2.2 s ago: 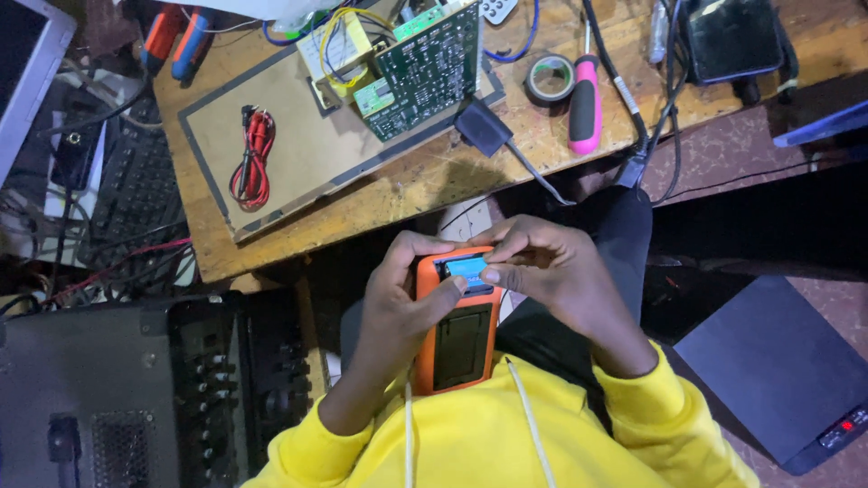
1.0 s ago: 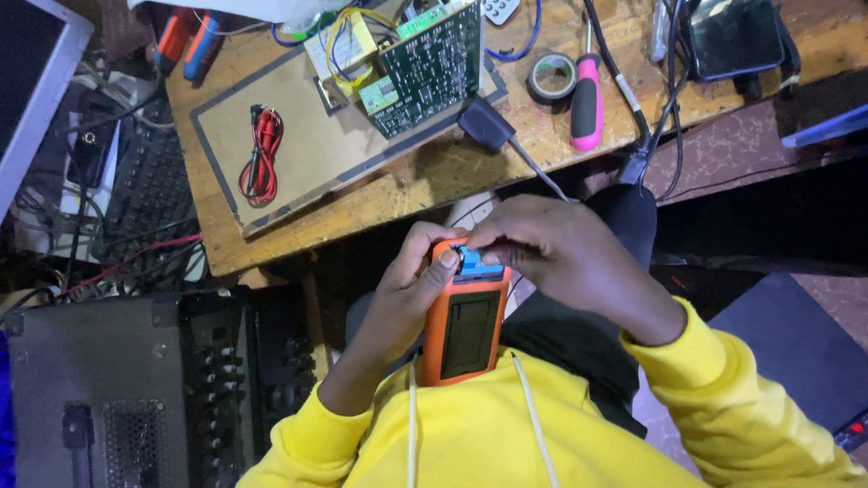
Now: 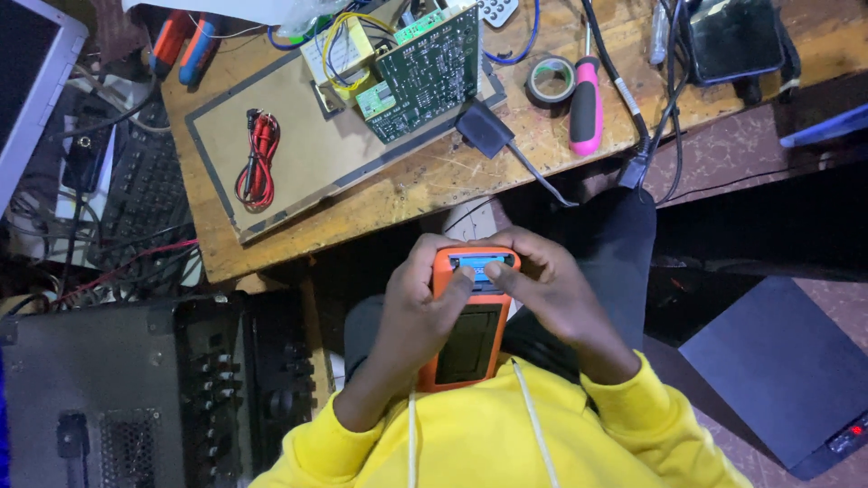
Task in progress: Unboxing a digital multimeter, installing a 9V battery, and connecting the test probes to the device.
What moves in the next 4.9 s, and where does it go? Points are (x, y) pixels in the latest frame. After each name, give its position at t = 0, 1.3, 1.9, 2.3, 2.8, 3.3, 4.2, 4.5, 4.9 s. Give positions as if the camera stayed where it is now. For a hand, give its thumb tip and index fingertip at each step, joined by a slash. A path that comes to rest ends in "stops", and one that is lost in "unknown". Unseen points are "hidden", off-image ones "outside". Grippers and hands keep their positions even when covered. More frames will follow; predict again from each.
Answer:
orange digital multimeter: (467, 317) (460, 307) (462, 309) (467, 309) (465, 308) (462, 309) (461, 316) (468, 318) (409, 259)
dark gray battery cover: (484, 129) (466, 249) (470, 251) (475, 252) (477, 253) (471, 254) (470, 270) (489, 270) hidden
left hand: (469, 272)/(468, 257) (435, 248)/(457, 226) (438, 251)/(462, 229) (444, 251)/(466, 228) (442, 251)/(466, 228) (436, 249)/(461, 230) (456, 264)/(461, 255) (440, 292)/(470, 252) (406, 265)/(395, 210)
right hand: (486, 272)/(472, 262) (467, 246)/(465, 221) (473, 243)/(475, 220) (493, 250)/(489, 232) (482, 250)/(478, 226) (469, 248)/(469, 228) (488, 260)/(478, 248) (518, 248)/(493, 238) (456, 305)/(438, 244)

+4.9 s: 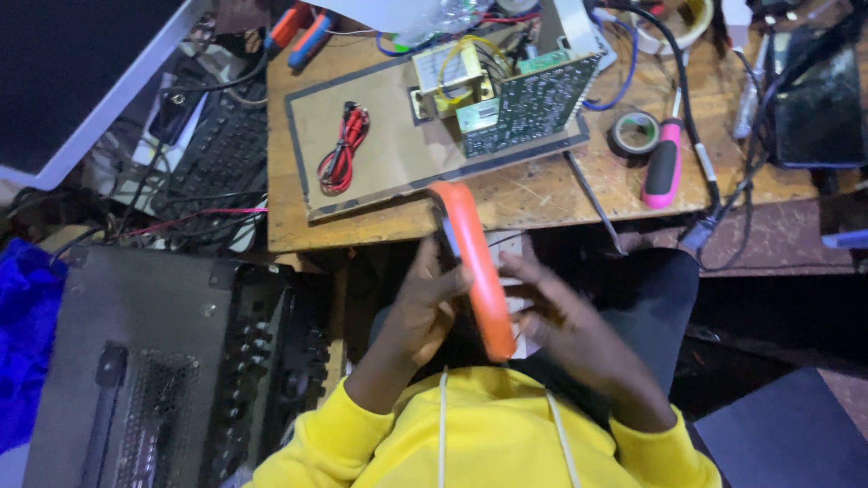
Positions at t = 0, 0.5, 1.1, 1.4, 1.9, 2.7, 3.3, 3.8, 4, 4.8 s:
orange digital multimeter: (472, 268) (434, 190) (415, 162) stops
red and black test leads: (343, 149) (355, 140) (389, 240) (501, 272) (526, 272) (528, 274) (518, 280) (530, 274) (515, 282) (510, 306)
left hand: (476, 273)/(467, 221) (345, 156)/(328, 131) (379, 245)/(381, 220) (497, 275)/(495, 262) (516, 294)/(507, 269) (532, 300)/(522, 261) (524, 288)/(515, 266) (526, 299)/(516, 274) (521, 288)/(509, 266) (500, 320)/(512, 291)
right hand: (514, 322)/(503, 261) (467, 229)/(474, 180) (497, 214)/(493, 184) (516, 279)/(530, 248) (547, 274)/(555, 271) (546, 281)/(555, 271) (532, 287)/(536, 274) (545, 278)/(538, 284) (523, 290)/(529, 285) (605, 271)/(607, 255)

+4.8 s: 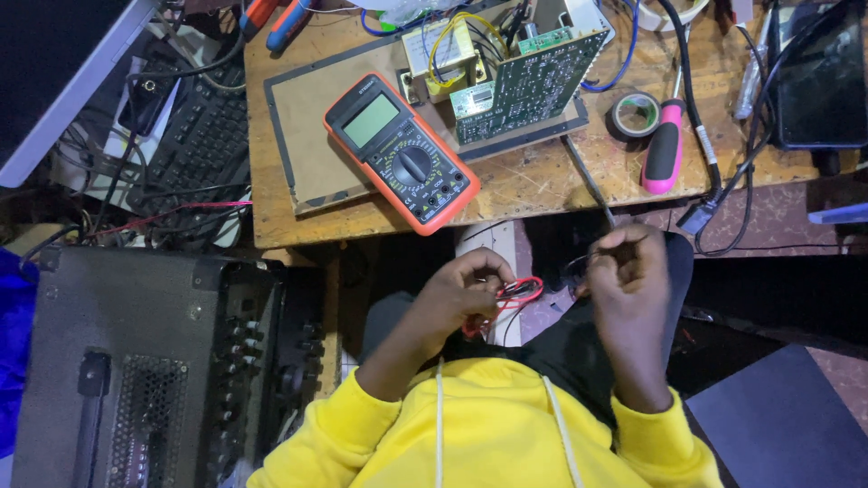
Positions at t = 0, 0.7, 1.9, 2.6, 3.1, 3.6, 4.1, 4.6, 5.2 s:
red and black test leads: (505, 297) (533, 287) (527, 263) (493, 294) (518, 274) (521, 278) (492, 256) (469, 229) (486, 268)
left hand: (495, 314)/(507, 283) (481, 302)/(491, 258) (233, 255)/(239, 233) (411, 274)/(434, 269) (505, 318)/(534, 317) (529, 303)/(542, 272) (476, 236)/(509, 225) (385, 210)/(417, 222) (444, 249)/(453, 273)
right hand: (601, 259)/(603, 244) (556, 274)/(552, 279) (748, 281)/(766, 250) (592, 265)/(585, 249) (613, 265)/(602, 239) (592, 285)/(579, 268) (596, 297)/(574, 249) (815, 305)/(790, 292) (495, 330)/(486, 288)

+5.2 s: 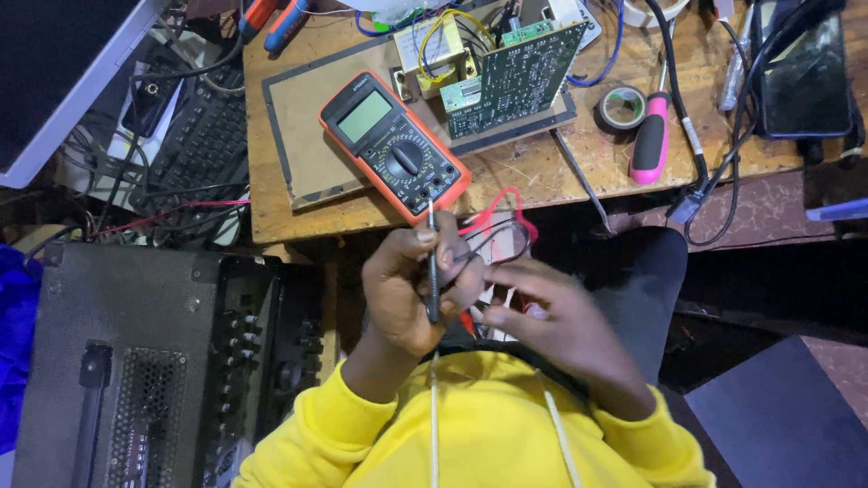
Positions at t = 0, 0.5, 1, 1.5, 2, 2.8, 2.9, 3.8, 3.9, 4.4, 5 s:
red and black test leads: (475, 255) (472, 245) (471, 264) (473, 245) (477, 258) (455, 250) (453, 247) (457, 245) (458, 244) stops
left hand: (433, 235)/(441, 258) (394, 228)/(411, 249) (384, 221)/(402, 243) (414, 249)/(415, 265) (432, 266)/(445, 280) (428, 223)/(390, 171) (426, 221)/(391, 171) (420, 225)/(395, 173) (420, 228)/(396, 174) (420, 220)/(395, 174) (423, 217)/(392, 173)
right hand: (486, 317)/(477, 276) (570, 297)/(541, 294) (507, 278)/(505, 275) (520, 246)/(499, 240) (492, 231)/(494, 232) (450, 180)/(433, 164) (441, 175)/(426, 164) (435, 169)/(455, 151) (430, 170)/(442, 157) (439, 165)/(436, 158) (464, 168)/(459, 157)

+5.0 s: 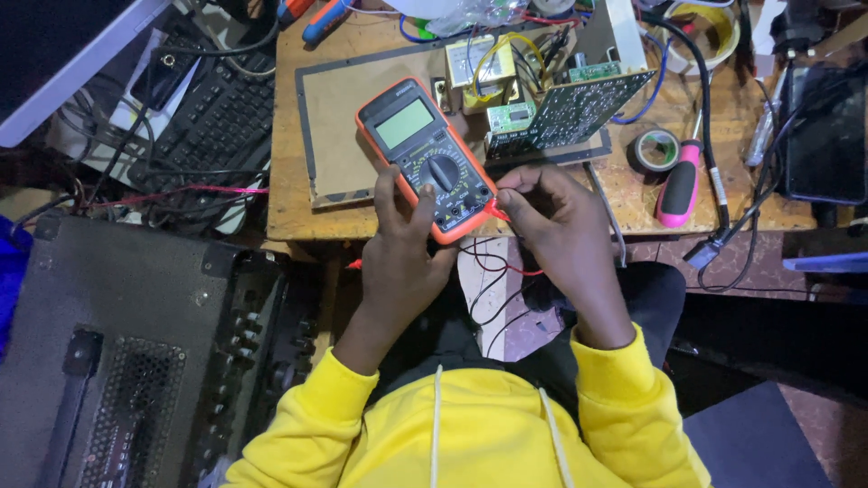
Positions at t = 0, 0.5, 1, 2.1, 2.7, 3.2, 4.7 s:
red and black test leads: (491, 267) (474, 273) (497, 275) (494, 268) (497, 275) (496, 266) (496, 266)
right hand: (505, 192)/(502, 180) (488, 214)/(473, 195) (523, 211)/(505, 203) (485, 185)/(497, 180) (482, 190)/(485, 177) (763, 208)/(751, 189) (537, 20)/outside

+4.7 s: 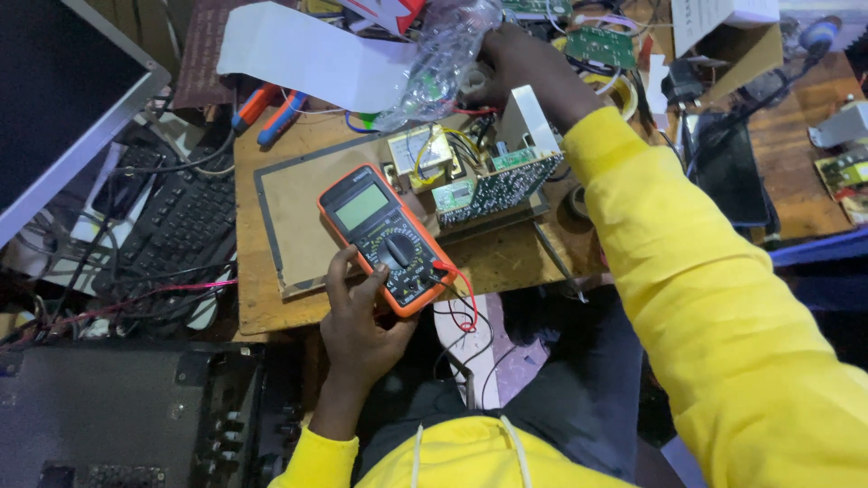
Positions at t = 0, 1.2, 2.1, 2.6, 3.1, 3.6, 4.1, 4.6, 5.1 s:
red and black test leads: (464, 323) (464, 323) (464, 323) (464, 323) (464, 323) (474, 333) (510, 349) (486, 343) (486, 333)
left hand: (413, 309)/(382, 268) (414, 302)/(388, 263) (422, 304)/(391, 272) (407, 312)/(392, 272) (408, 349)/(423, 334) (434, 352)/(453, 338) (502, 396)/(521, 402) (486, 386)/(498, 355) (493, 397)/(505, 345)

